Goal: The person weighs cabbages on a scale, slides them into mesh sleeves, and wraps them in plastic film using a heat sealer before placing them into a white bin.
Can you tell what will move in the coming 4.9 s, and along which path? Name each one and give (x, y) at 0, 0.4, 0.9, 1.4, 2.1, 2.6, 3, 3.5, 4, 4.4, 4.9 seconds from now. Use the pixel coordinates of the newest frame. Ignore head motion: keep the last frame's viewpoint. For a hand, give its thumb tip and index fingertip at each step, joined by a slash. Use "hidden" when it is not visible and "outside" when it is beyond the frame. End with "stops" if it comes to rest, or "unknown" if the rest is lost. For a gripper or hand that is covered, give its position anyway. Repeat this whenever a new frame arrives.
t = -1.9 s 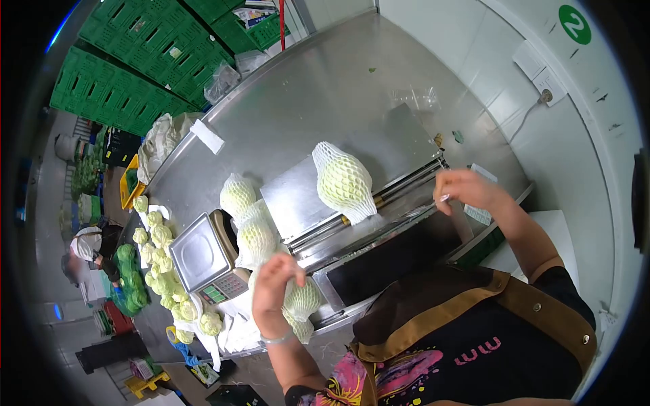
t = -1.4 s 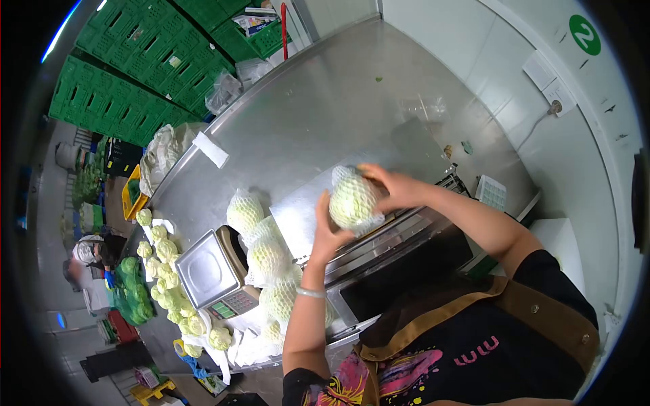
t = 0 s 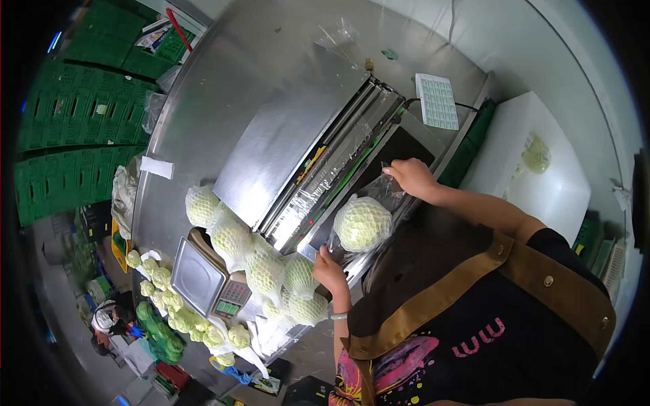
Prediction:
cabbage in white mesh sleeve: (363, 224) (378, 245) (471, 281) (544, 193) (521, 174) hidden hidden hidden hidden hidden hidden
cabbage in white mesh sleeve: (231, 242) (231, 242) (231, 242) (231, 242) (231, 242) (225, 239) (249, 167) (270, 143) (270, 143) (270, 143) (302, 176)
clear plastic film sheet: (366, 219) (378, 245) (461, 279) (548, 193) hidden hidden hidden hidden hidden hidden hidden
clear plastic film sheet: hidden hidden hidden hidden hidden hidden hidden (322, 182) (315, 186) (267, 142) (301, 176)
left hand: (322, 246)/(330, 257) (365, 235)/(360, 235) (468, 242)/(476, 240) (532, 183)/(544, 172) (465, 189)/(470, 160) (227, 240)/(207, 238) (257, 182)/(221, 177) (253, 197)/(239, 190) (262, 248)/(268, 255) (234, 157)/(240, 152) (296, 186)/(285, 167)
right hand: (385, 171)/(398, 175) (373, 228)/(370, 221) (481, 249)/(468, 239) (555, 194)/(549, 191) (530, 177)/(534, 177) (477, 150)/(479, 140) (289, 189)/(263, 156) (321, 121)/(313, 95) (369, 123)/(381, 128) (263, 110)/(270, 107) (297, 168)/(319, 148)

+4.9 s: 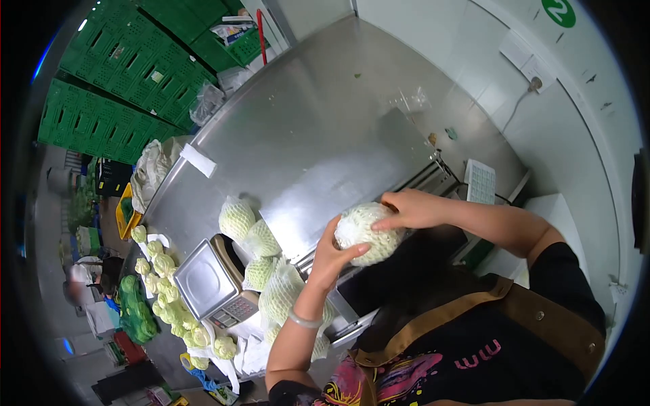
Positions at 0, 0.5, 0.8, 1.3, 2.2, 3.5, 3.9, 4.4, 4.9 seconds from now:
cabbage in white mesh sleeve: (368, 233) (399, 280) (396, 281) (390, 286) (477, 328) (526, 292) stops
cabbage in white mesh sleeve: (280, 294) (280, 294) (280, 294) (280, 294) (280, 294) (281, 290) (273, 300) (345, 191) (335, 193)
clear plastic film sheet: (368, 233) (405, 277) (402, 280) (393, 287) (497, 333) hidden hidden hidden hidden
left hand: (365, 243)/(351, 219) (378, 300)/(386, 297) (357, 302)/(367, 309) (384, 281)/(377, 279) (504, 302)/(516, 310) (289, 302)/(257, 302) (266, 315)/(263, 298) (336, 205)/(316, 189) (326, 266)/(319, 269)
right hand: (374, 229)/(387, 213) (430, 267)/(437, 275) (431, 247)/(439, 256) (399, 269)/(394, 259) (533, 337)/(535, 314) (499, 296)/(500, 287) (401, 319)/(394, 311) (360, 213)/(360, 174) (415, 205)/(425, 198)

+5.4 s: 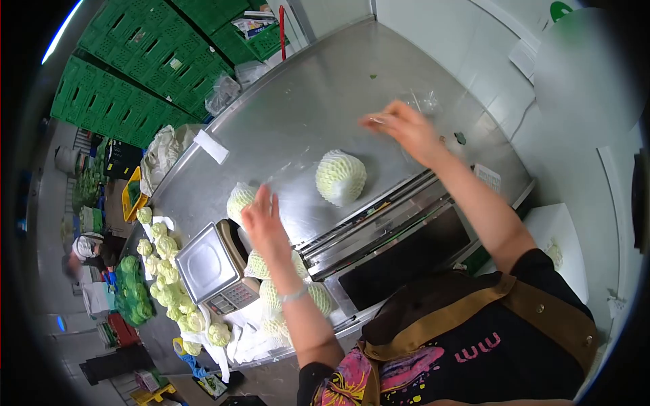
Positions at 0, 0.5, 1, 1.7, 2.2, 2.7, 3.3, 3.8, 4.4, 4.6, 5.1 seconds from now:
cabbage in white mesh sleeve: (340, 178) (347, 183) (398, 272) (403, 272) (401, 316) (463, 356) (556, 318) (520, 318) hidden hidden hidden
cabbage in white mesh sleeve: (318, 299) (318, 299) (318, 299) (318, 299) (318, 299) (318, 299) (318, 299) (318, 299) (318, 299) (314, 300) (285, 299)
clear plastic film sheet: (327, 167) (349, 188) (398, 268) (400, 271) (400, 316) (462, 355) (555, 317) hidden hidden hidden hidden
left hand: (256, 207)/(262, 207) (357, 205)/(327, 183) (370, 264)/(389, 270) (357, 283)/(358, 295) (401, 295)/(401, 287) (468, 319)/(480, 328) (516, 324)/(526, 315) (508, 316)/(508, 315) (316, 299)/(292, 293) (322, 305)/(295, 294) (268, 314)/(274, 295)
right hand: (385, 121)/(385, 127) (362, 194)/(364, 167) (422, 274)/(428, 270) (431, 240)/(439, 248) (405, 291)/(400, 289) (458, 329)/(454, 320) (553, 325)/(559, 309) (513, 327)/(528, 308) (541, 284)/(544, 274) (500, 279)/(497, 271) (397, 301)/(390, 292)

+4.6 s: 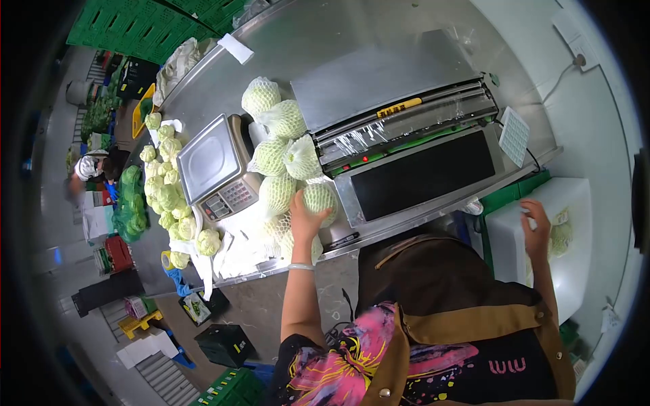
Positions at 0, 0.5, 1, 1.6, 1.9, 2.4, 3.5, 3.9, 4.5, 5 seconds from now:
cabbage in white mesh sleeve: (318, 204) (287, 189) (386, 67) (391, 70) (391, 70) (390, 70) (429, 175) (422, 180) (440, 262) (529, 288)
clear plastic film sheet: hidden hidden hidden (406, 124) (422, 108) (388, 78) (427, 176) (420, 181) (432, 261) (516, 279)
left hand: (326, 209)/(299, 192) (265, 201)/(276, 184) (382, 75)/(354, 69) (346, 141)/(338, 146) (331, 135)/(329, 147) (363, 72)/(352, 69) (387, 197)/(393, 208) (374, 182)/(371, 189) (463, 232)/(468, 208) (505, 250)/(505, 263)
right hand: (524, 217)/(524, 206) (420, 200)/(413, 187) (403, 75)/(400, 47) (455, 106)/(465, 108) (490, 93)/(491, 103) (405, 67)/(407, 56) (460, 165)/(465, 186) (453, 152)/(461, 162) (432, 238)/(423, 233) (523, 322)/(561, 279)

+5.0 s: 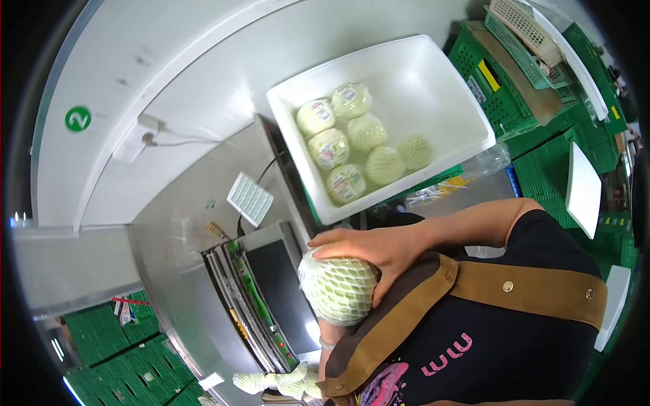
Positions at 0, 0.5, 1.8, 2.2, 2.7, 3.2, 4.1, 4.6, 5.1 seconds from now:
cabbage in white mesh sleeve: (339, 286) (406, 100) hidden hidden hidden hidden hidden hidden hidden
cabbage in white mesh sleeve: hidden hidden (352, 379) (339, 393) (241, 380) (222, 366) (204, 339) stops
clear plastic film sheet: (339, 286) (406, 101) hidden hidden hidden hidden hidden hidden hidden
left hand: (328, 267)/(346, 257) (417, 161)/(415, 138) (347, 379)/(354, 390) outside/(337, 396) (259, 395)/(253, 373) (237, 376)/(236, 359) (228, 338)/(207, 350) (228, 345)/(206, 351) (224, 337)/(209, 350)
right hand: (377, 297)/(320, 249) (407, 92)/(409, 89) (273, 215)/(258, 214) (312, 360)/(299, 364) (229, 376)/(211, 366) (201, 366)/(192, 362) (216, 332)/(203, 341) (216, 330)/(190, 324) (217, 327)/(194, 320)

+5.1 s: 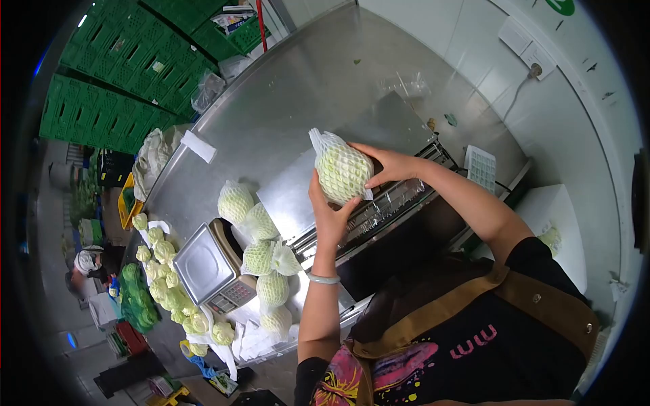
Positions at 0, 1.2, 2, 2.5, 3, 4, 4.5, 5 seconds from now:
cabbage in white mesh sleeve: (342, 172) (341, 172) (341, 172) (340, 172) (377, 228) (399, 260) (415, 302) (464, 328)
clear plastic film sheet: (378, 211) (367, 178) (351, 188) (341, 176) (376, 230) (396, 258) (410, 301) (452, 323)
left hand: (354, 199)/(313, 174) (318, 209)/(298, 185) (253, 242)/(255, 242) (341, 194)/(307, 158) (355, 234)/(358, 221) (351, 272)/(352, 281) (408, 280)/(404, 269) (472, 313)/(476, 311)
right hand: (369, 188)/(352, 142) (411, 126)/(417, 138) (441, 119)/(439, 133) (361, 180)/(345, 147) (389, 227)/(401, 221) (428, 225)/(437, 231) (417, 276)/(411, 267) (465, 321)/(458, 311)

